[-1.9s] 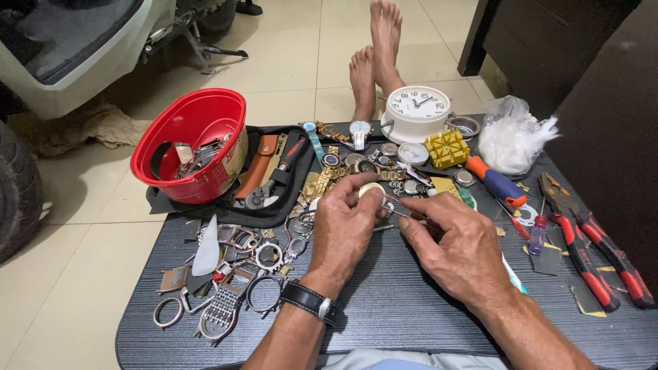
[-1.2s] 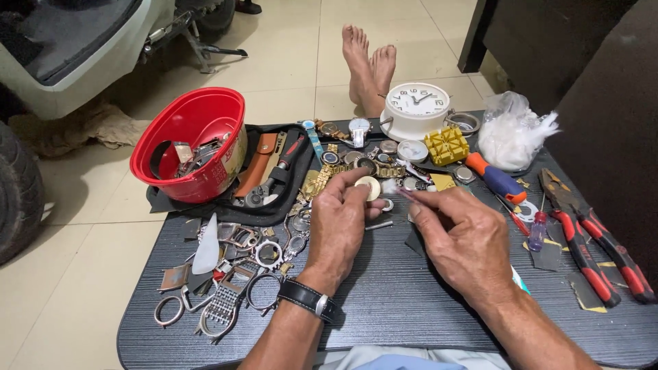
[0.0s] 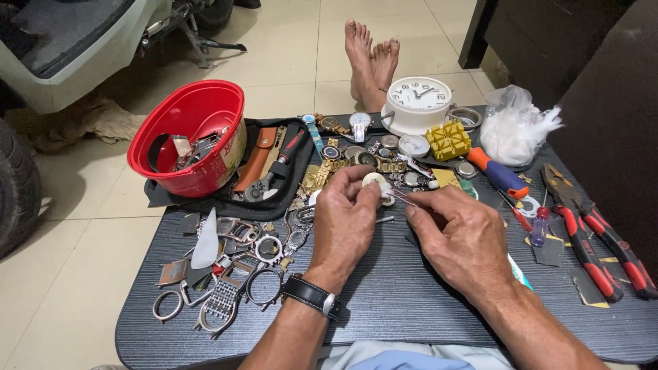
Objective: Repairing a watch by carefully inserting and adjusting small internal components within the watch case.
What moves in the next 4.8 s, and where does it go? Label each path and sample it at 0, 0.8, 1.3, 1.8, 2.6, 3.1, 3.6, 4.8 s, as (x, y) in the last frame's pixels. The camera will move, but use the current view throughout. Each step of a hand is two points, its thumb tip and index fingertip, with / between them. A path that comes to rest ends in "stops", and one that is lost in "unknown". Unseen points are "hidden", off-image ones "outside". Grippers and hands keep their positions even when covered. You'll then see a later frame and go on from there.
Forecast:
round gold watch dial: (374, 183) (373, 181) (379, 190) (385, 198) (387, 192) stops
pink tweezers: (413, 203) (421, 198) (417, 201) (413, 200) (416, 192) (419, 193) (422, 190) (422, 198)
small cotton wad: (386, 190) (394, 182) (392, 186) (390, 187) (392, 180) (394, 180) (397, 178) (389, 182)
left hand: (370, 189)/(370, 171) (360, 187)/(370, 166) (381, 182)/(386, 180) (382, 182)/(389, 195) (391, 204)/(378, 174) (385, 201)/(364, 163) (385, 199)/(377, 179) (377, 194)/(382, 174)
right hand: (413, 210)/(405, 198) (420, 207)/(420, 195) (416, 209)/(412, 197) (412, 209)/(407, 194) (417, 199)/(414, 192) (419, 201)/(414, 190) (422, 196)/(421, 186) (419, 204)/(419, 190)

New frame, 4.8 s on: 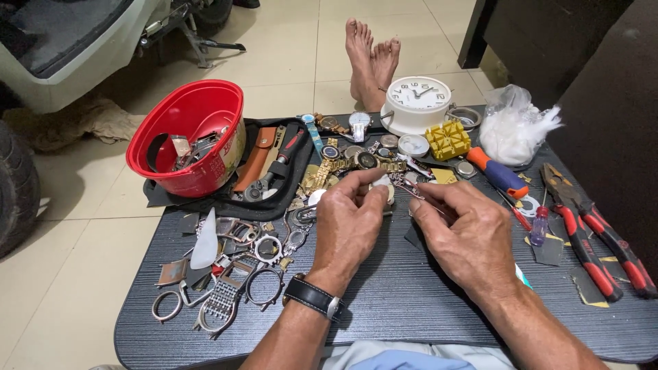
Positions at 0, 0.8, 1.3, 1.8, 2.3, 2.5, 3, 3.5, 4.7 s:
pink tweezers: (422, 198) (419, 192) (417, 191) (413, 198) (422, 192) (417, 193) (418, 193) (425, 192) (408, 204)
left hand: (377, 194)/(381, 174) (388, 198)/(365, 165) (387, 199)/(367, 169) (371, 189)/(358, 169) (378, 193)/(382, 170) (381, 196)/(370, 165) (378, 196)/(367, 168) (371, 191)/(377, 172) (385, 206)/(371, 169)
right hand: (418, 204)/(418, 190) (421, 202)/(417, 193) (420, 200)/(417, 192) (420, 206)/(413, 196) (422, 198)/(421, 185) (421, 201)/(416, 188) (421, 204)/(418, 192) (427, 199)/(425, 188) (410, 208)/(403, 196)

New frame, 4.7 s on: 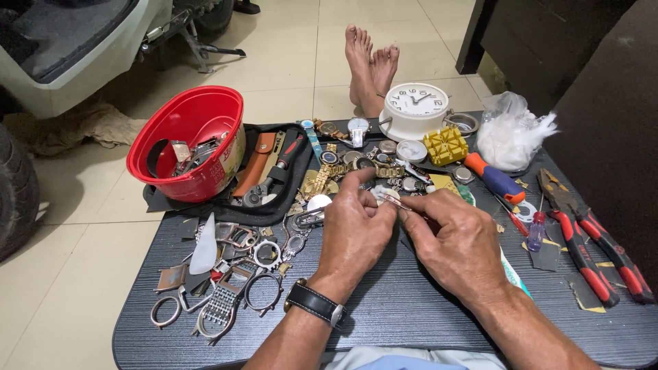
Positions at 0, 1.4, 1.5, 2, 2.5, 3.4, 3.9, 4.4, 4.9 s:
pink tweezers: (405, 209) (409, 201) (411, 199) (421, 195) (404, 208) (414, 200) stops
small cotton wad: (378, 192) (385, 190) (387, 188) (394, 178) (378, 193) (386, 189) (382, 191) (387, 185) (387, 188)
left hand: (383, 211)/(369, 174) (386, 205)/(359, 166) (387, 204)/(360, 167) (379, 204)/(381, 183) (378, 211)/(358, 167) (374, 205)/(368, 182) (375, 213)/(363, 174) (376, 208)/(383, 182) (376, 209)/(384, 182)
right hand: (407, 212)/(400, 201) (411, 210)/(406, 199) (410, 208)/(407, 197) (419, 200)/(419, 191) (407, 213)/(401, 201) (417, 208)/(410, 196) (411, 211)/(403, 199) (416, 208)/(413, 193) (415, 208)/(410, 196)

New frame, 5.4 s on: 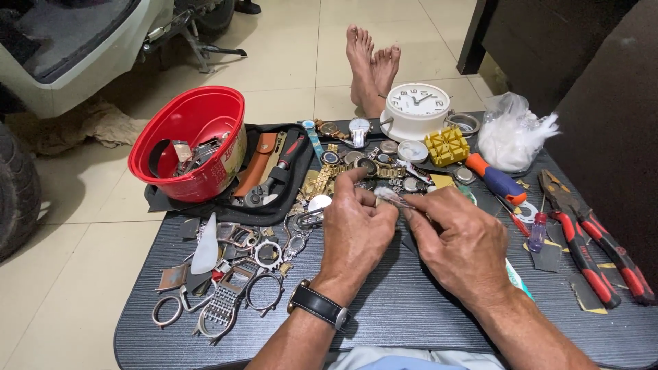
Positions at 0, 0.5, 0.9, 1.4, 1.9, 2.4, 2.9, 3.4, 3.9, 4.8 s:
round gold watch dial: (387, 200) (387, 200) (377, 190) (376, 190) (378, 188) (379, 186) hidden hidden hidden (375, 186)
pink tweezers: (407, 207) (415, 199) (416, 199) (411, 206) (418, 199) (409, 210) (426, 198) (421, 202) (420, 204) (414, 207)
small cotton wad: (383, 193) (394, 189) (392, 190) (388, 197) (392, 187) (385, 198) (396, 184) (392, 187) (392, 187) (388, 195)
left hand: (377, 213)/(362, 174) (378, 214)/(360, 172) (374, 201)/(373, 179) (370, 198)/(369, 178) (369, 191)/(372, 174) (374, 191)/(377, 171) (372, 197)/(387, 179) (386, 197)/(386, 184) (384, 199)/(385, 184) (370, 199)/(373, 170)
right hand: (413, 209)/(402, 199) (419, 207)/(413, 195) (422, 208)/(416, 196) (417, 215)/(408, 201) (423, 210)/(416, 198) (413, 219)/(404, 207) (422, 205)/(422, 196) (415, 211)/(415, 197) (414, 211)/(413, 197) (418, 216)/(411, 205)

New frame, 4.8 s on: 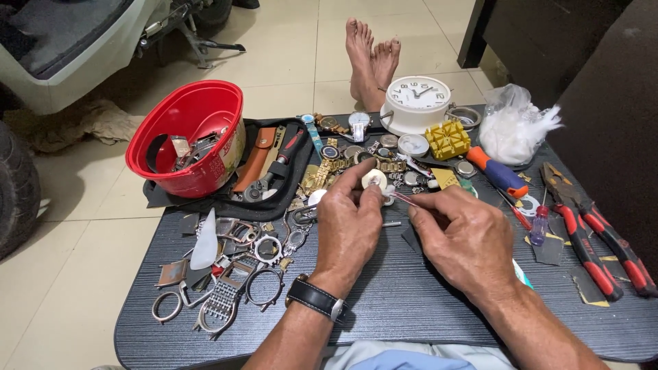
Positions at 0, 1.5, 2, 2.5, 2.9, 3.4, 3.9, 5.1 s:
round gold watch dial: (374, 181) (375, 184) (380, 187) (381, 182) (383, 186) (378, 183) (321, 141) (332, 158)
pink tweezers: (413, 202) (423, 195) (449, 191) (438, 170) (434, 146) (445, 142) (469, 165) (472, 203)
small cotton wad: (388, 190) (398, 182) (420, 172) (414, 154) hidden hidden hidden hidden
left hand: (369, 194)/(372, 165) (369, 190)/(370, 169) (375, 191)/(385, 174) (381, 188)/(381, 168) (384, 191)/(384, 172) (379, 187)/(378, 170) (322, 142)/(319, 129) (389, 215)/(380, 205)
right hand: (417, 211)/(411, 200) (424, 203)/(420, 192) (445, 195)/(448, 185) (446, 175)/(443, 169) (442, 155)/(447, 150) (453, 144)/(466, 146) (460, 171)/(473, 167) (477, 215)/(476, 193)

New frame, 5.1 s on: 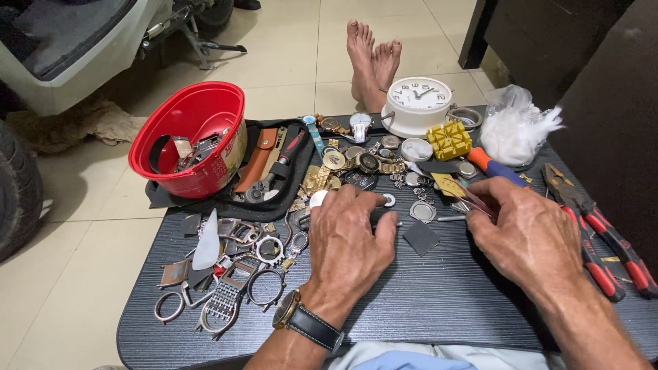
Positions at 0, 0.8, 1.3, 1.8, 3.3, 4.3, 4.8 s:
pink tweezers: (473, 203) (491, 192) (496, 195) stops
green and white toothbrush: (512, 266) (512, 266) (510, 251) (504, 212) (520, 228) stops
thin metal rod: (487, 248) (487, 248) (494, 238) (497, 215) (511, 230) stops
round silver watch caseback: (423, 211) (423, 211) (423, 211) (423, 211) (430, 215) (354, 207) (358, 202)
dark square of sandpaper: (421, 237) (410, 229) (414, 232) (413, 233) (415, 236) (414, 242) (414, 245)
left hand: (390, 216)/(381, 206) (426, 234)/(409, 213) (408, 219)/(400, 220) (395, 209)/(393, 209) (330, 197)/(325, 189) (355, 207)/(346, 202) (360, 205)/(352, 207)
right hand: (478, 215)/(477, 194) (493, 206)/(504, 189) (486, 225)/(505, 227) (518, 225)/(517, 206) (425, 224)/(427, 204) (388, 224)/(395, 225) (429, 226)/(425, 219)

